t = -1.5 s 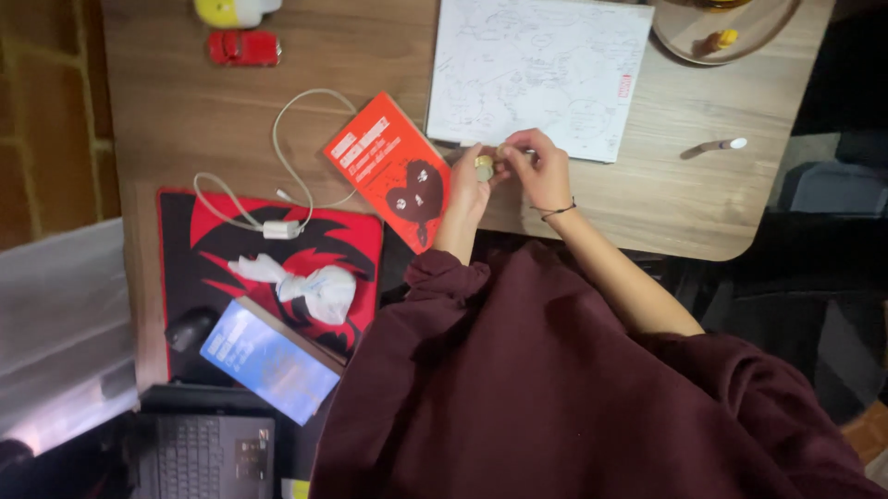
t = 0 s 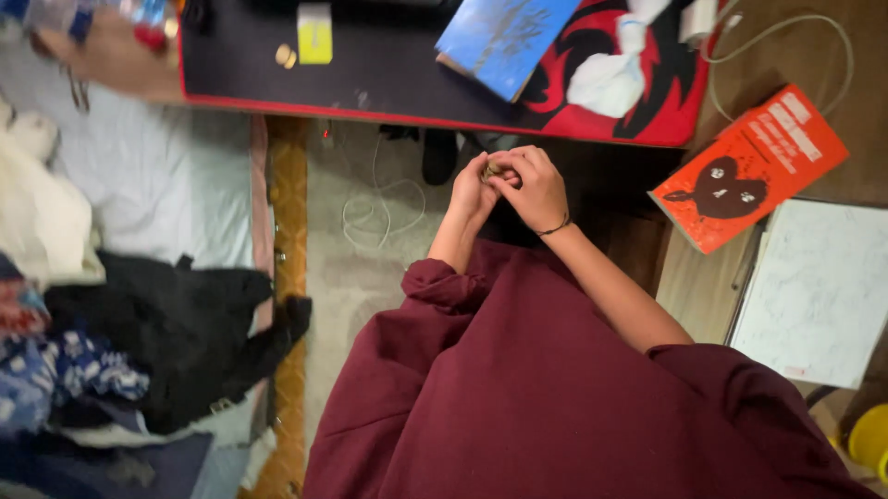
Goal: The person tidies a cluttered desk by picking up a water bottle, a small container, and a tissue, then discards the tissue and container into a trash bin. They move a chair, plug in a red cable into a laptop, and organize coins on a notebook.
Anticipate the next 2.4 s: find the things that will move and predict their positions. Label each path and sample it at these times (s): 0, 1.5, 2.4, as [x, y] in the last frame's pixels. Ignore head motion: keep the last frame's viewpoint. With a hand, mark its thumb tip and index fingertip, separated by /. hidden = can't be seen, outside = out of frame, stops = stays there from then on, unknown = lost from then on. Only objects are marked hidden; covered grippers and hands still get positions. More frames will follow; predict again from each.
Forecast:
handful of coins: [491, 171] [270, 91] [251, 94]
small stack of gold coins: [286, 55] [286, 55] [307, 71]
left hand: [488, 152]/[503, 156] [265, 75]/[279, 74] [247, 79]/[260, 78]
right hand: [491, 179]/[499, 162] [283, 90]/[282, 87] [305, 77]/[309, 67]

